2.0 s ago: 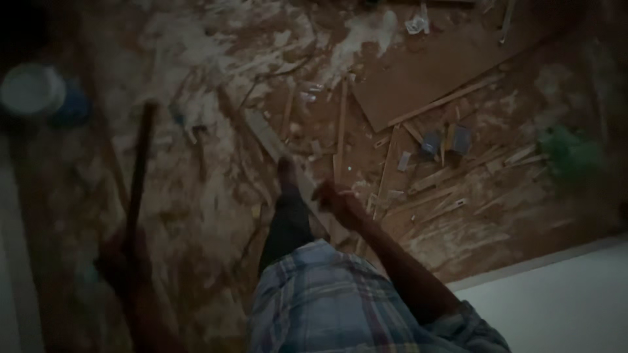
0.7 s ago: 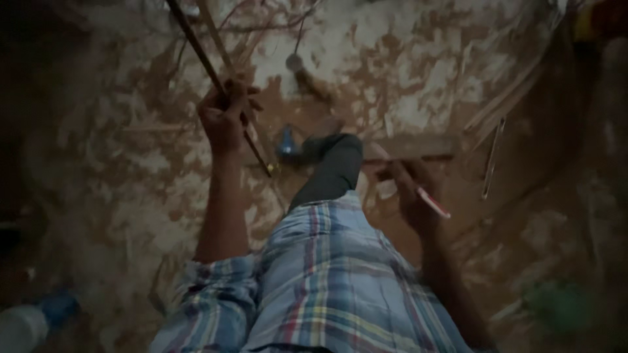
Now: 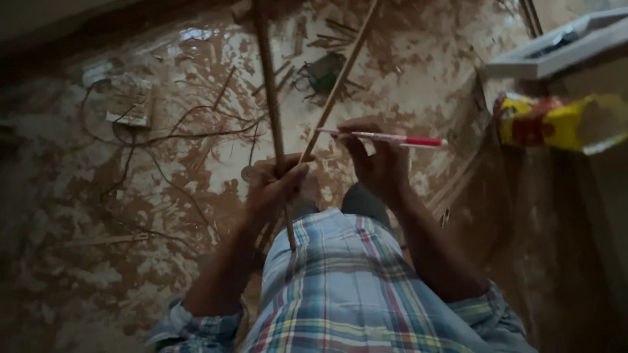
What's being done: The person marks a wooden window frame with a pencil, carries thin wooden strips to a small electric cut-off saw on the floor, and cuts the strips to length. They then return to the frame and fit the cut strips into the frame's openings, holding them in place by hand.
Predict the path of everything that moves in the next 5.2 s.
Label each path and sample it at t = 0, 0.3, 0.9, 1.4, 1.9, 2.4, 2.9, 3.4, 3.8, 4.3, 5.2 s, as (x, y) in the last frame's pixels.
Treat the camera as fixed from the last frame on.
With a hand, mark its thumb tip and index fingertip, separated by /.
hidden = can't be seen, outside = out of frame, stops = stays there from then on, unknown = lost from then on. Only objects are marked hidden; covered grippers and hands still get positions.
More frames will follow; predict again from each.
dark wooden strip: (274, 113) (277, 60) outside (301, 41) (284, 60) (275, 100) (267, 109) stops
light wooden strip: (334, 93) (332, 31) outside (337, 23) (318, 51) (302, 47) (329, 22) (305, 79) (302, 87) (298, 90) (294, 92)
red and white pen: (385, 138) (395, 58) outside (361, 21) (335, 51) (329, 26) (342, 35) (377, 106) (353, 110) stops
small green electric saw: (324, 75) (324, 75) (324, 75) (324, 75) (324, 75) (324, 75) (324, 75) (324, 75) (336, 71) stops
left hand: (303, 165)/(312, 157) (308, 109)/(316, 103) (345, 23)/(348, 23) (331, 59)/(330, 62) (296, 80)/(294, 80) (283, 119)/(278, 124) (310, 68)/(312, 69) (278, 101)/(278, 98) (279, 102)/(279, 99) (275, 103)/(276, 100) (272, 104)/(274, 99)
right hand: (344, 133)/(348, 124) (351, 57)/(354, 51) outside (340, 26)/(333, 26) (318, 50)/(316, 47) (312, 31)/(307, 32) (323, 35)/(322, 30) (369, 97)/(368, 95) (344, 104)/(350, 92) (342, 101)/(348, 92) (340, 100)/(347, 90)

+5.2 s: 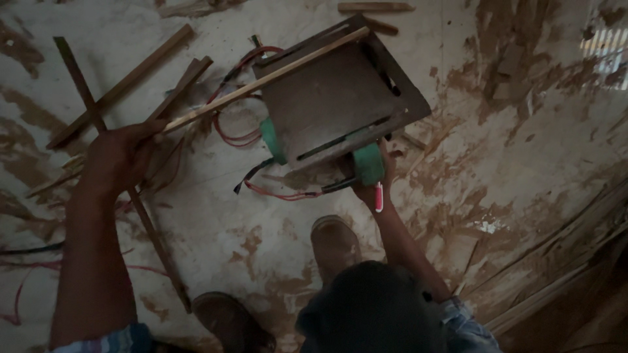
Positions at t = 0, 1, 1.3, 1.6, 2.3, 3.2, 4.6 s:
light wooden strip: (221, 102) (220, 111) (202, 119) (154, 119) (181, 195) (249, 77) (299, 56)
red and white pen: (379, 195) (370, 191) (366, 188) (368, 184) (355, 246) (385, 203) (380, 204)
small green electric saw: (339, 100) (327, 100) (325, 95) (340, 90) (324, 108) stops
left hand: (152, 142)/(162, 123) (149, 149)/(155, 133) (132, 162)/(139, 148) (78, 171)/(87, 161) (155, 254)/(179, 204) (219, 106)/(217, 103) (244, 90)/(247, 80)
right hand: (340, 160)/(363, 135) (336, 159)/(346, 146) (332, 158)/(342, 144) (337, 151)/(347, 139) (305, 235)/(307, 196) (354, 198)/(374, 160) (326, 168)/(337, 151)

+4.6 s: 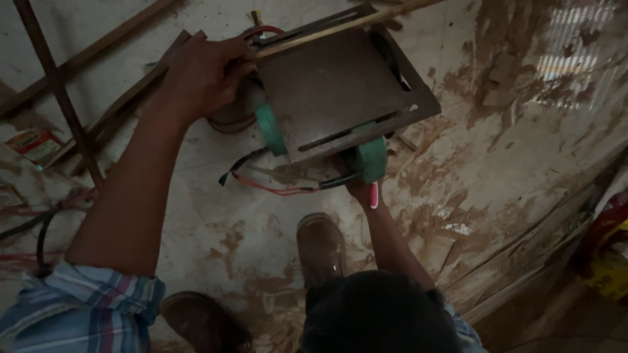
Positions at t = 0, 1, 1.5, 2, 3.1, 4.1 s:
dark wooden strip: (78, 137) (78, 137) (78, 137) (78, 137) (78, 137) (111, 159)
light wooden strip: (309, 38) (287, 45) (279, 50) (279, 52) hidden (406, 204)
red and white pen: (374, 193) (365, 197) (360, 198) (359, 199) (486, 110) hidden
small green electric saw: (339, 90) (322, 97) (312, 102) (310, 101) (362, 85) (362, 85)
short light wooden offcut: hidden hidden hidden hidden (175, 179) (261, 224)
left hand: (249, 66)/(253, 57) (233, 70)/(239, 61) (226, 70)/(232, 63) (224, 73)/(230, 65) (110, 204)/(116, 186) (155, 201)/(133, 207)
right hand: (323, 156)/(335, 139) (320, 155)/(325, 142) (313, 156)/(319, 141) (311, 155)/(319, 144) (474, 70)/(468, 58) (410, 200)/(406, 197)

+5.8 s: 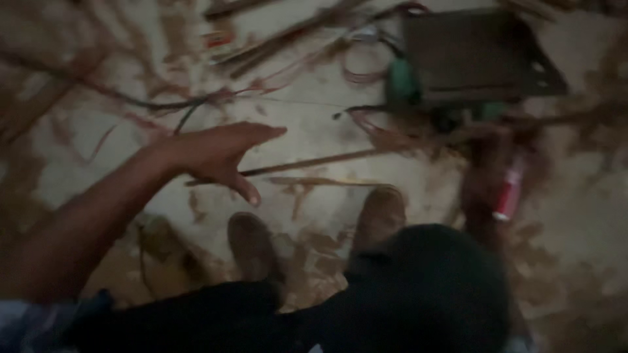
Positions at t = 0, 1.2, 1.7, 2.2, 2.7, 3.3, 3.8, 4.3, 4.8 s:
dark wooden strip: (412, 145) (417, 146) (373, 40) (422, 35) (425, 29) (410, 26) (400, 30) stops
red and white pen: (509, 186) (570, 183) (529, 186) (440, 173) (442, 180) (449, 186) (447, 184) (450, 179) (449, 184)
small green electric saw: (471, 67) (471, 67) (471, 67) (474, 67) (469, 66) (460, 73) (455, 77) (459, 72) (458, 78)
left hand: (261, 197)/(287, 128) (261, 166)/(271, 162) (290, 73)/(293, 68) (341, 54)/(345, 47) (338, 47)/(345, 38) (341, 48)/(343, 39) (339, 50)/(339, 49) stops
right hand: (518, 139)/(501, 127) (556, 155)/(569, 135) (537, 158)/(540, 146) (421, 149)/(450, 128) (423, 137)/(438, 127) (411, 142)/(423, 132) (409, 145)/(419, 135) (412, 130)/(421, 121) (411, 147)/(423, 136)

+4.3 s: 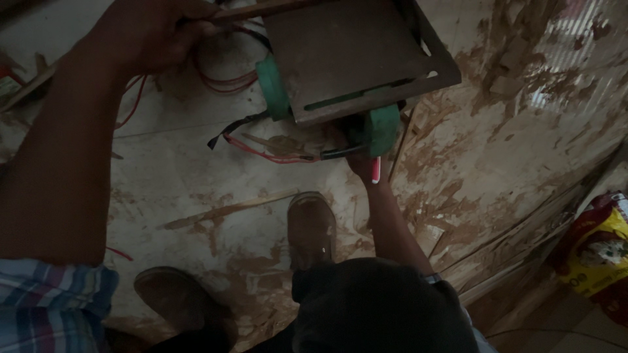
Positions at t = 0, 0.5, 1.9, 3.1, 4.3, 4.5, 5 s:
dark wooden strip: (270, 7) (270, 11) (261, 39) (268, 17) (265, 36) (269, 38) (272, 46)
light wooden strip: (402, 142) (402, 142) (451, 193) outside (280, 10) (282, 12) (290, 14)
red and white pen: (376, 169) (377, 169) (465, 215) (377, 187) (370, 180) stops
small green electric saw: (353, 61) (356, 62) (364, 54) (364, 54) (367, 59) (371, 60) (375, 59)
left hand: (210, 32)/(209, 29) (207, 34)/(207, 32) (279, 162)/(286, 149) (188, 46)/(188, 26) (185, 46)/(192, 23) (186, 47)/(191, 25) (188, 49)/(197, 26)
right hand: (323, 121)/(332, 108) (330, 135)/(339, 120) (440, 180)/(464, 167) (351, 164)/(386, 130) (337, 137)/(350, 126) (333, 136)/(350, 124) (336, 140)/(353, 127)

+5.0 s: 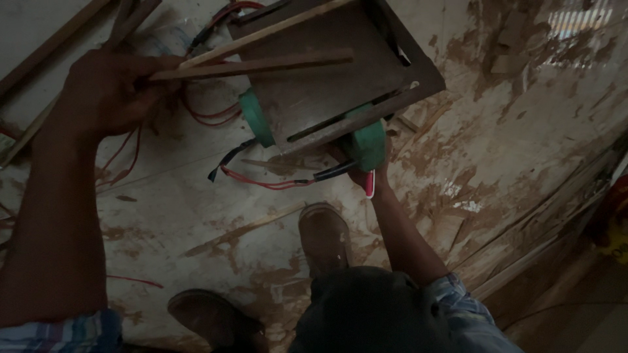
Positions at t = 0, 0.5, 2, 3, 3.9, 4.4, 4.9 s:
dark wooden strip: (250, 67) (249, 63) hidden outside outside outside outside
light wooden strip: (260, 34) (257, 34) hidden outside outside hidden hidden
red and white pen: (370, 182) (371, 182) (356, 227) outside hidden hidden hidden
small green electric saw: (338, 78) (340, 78) (242, 182) (242, 182) hidden hidden hidden
left hand: (170, 87)/(174, 63) (173, 87)/(172, 63) outside outside outside outside outside
right hand: (329, 147)/(345, 131) (330, 147)/(345, 134) (326, 203)/(326, 196) outside outside outside outside

